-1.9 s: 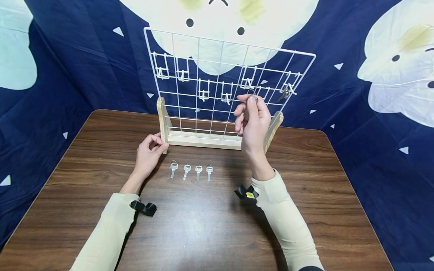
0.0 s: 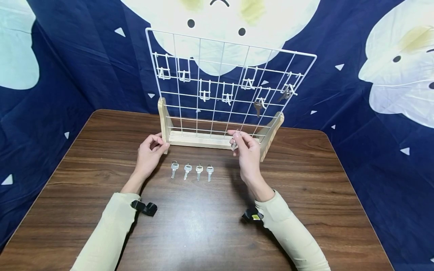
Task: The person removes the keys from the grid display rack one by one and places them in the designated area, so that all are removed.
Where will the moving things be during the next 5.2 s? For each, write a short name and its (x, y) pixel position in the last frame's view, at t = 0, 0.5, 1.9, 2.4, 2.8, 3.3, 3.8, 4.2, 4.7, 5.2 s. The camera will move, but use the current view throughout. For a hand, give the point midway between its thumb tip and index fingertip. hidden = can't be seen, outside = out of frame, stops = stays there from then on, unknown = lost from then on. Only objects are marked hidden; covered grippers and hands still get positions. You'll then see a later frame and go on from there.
silver key with ring: (233, 144) (231, 145) (228, 159) (224, 164) (221, 169) (220, 172) stops
right hand: (226, 133) (227, 135) (222, 153) (220, 158) (217, 164) (216, 167) stops

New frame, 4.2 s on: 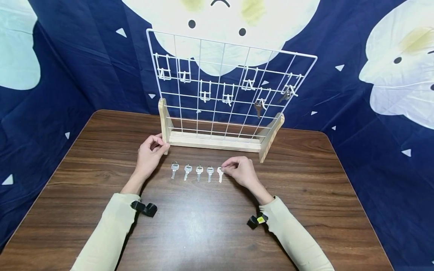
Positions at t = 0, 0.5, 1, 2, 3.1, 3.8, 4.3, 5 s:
right hand: (216, 169) (216, 169) (217, 170) (219, 163) (232, 142) (247, 124) (254, 116) (250, 112)

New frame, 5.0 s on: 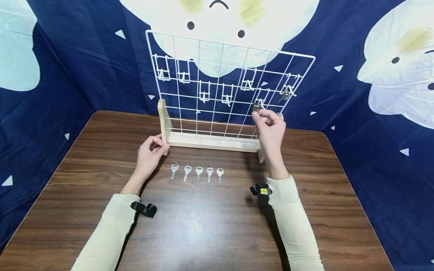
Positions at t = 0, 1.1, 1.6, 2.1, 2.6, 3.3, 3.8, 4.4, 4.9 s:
silver key with ring: (256, 108) (260, 112) (261, 119) (256, 127) (254, 131) (253, 136) (250, 141) (247, 150) (242, 158)
right hand: (249, 113) (253, 112) (255, 117) (253, 123) (252, 127) (250, 130) (248, 135) (246, 145) (239, 153)

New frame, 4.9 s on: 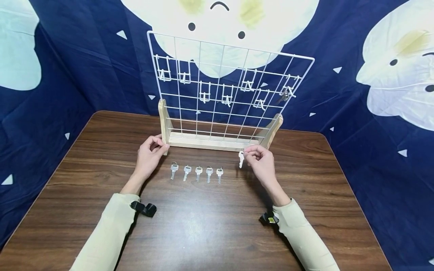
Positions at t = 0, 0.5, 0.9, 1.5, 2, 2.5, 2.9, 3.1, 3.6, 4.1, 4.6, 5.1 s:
silver key with ring: (241, 158) (237, 164) (234, 169) (231, 175) stops
right hand: (239, 153) (234, 159) (232, 166) (227, 171) (227, 171) (226, 172) (226, 172) (226, 172) (232, 164) (239, 155) (246, 145) (255, 135)

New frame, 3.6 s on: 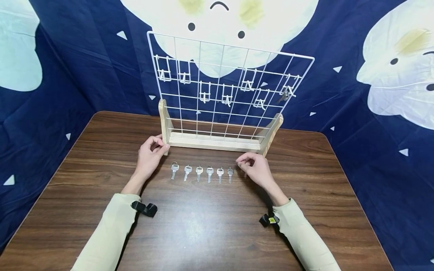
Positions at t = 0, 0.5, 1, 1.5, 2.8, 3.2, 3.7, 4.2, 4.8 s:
right hand: (233, 164) (240, 155) (247, 145) (255, 134) (280, 104) (282, 96) (282, 93) (283, 95) (286, 99)

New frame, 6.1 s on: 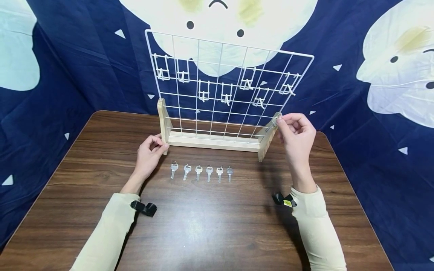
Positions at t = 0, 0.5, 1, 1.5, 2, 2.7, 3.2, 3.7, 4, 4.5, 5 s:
silver key with ring: (273, 123) (266, 137) (258, 149) (251, 157) (245, 163) (241, 171) stops
right hand: (275, 118) (268, 132) (259, 144) (251, 153) (244, 159) (238, 167) (237, 168) (237, 169) (237, 169) (239, 168) (235, 173)

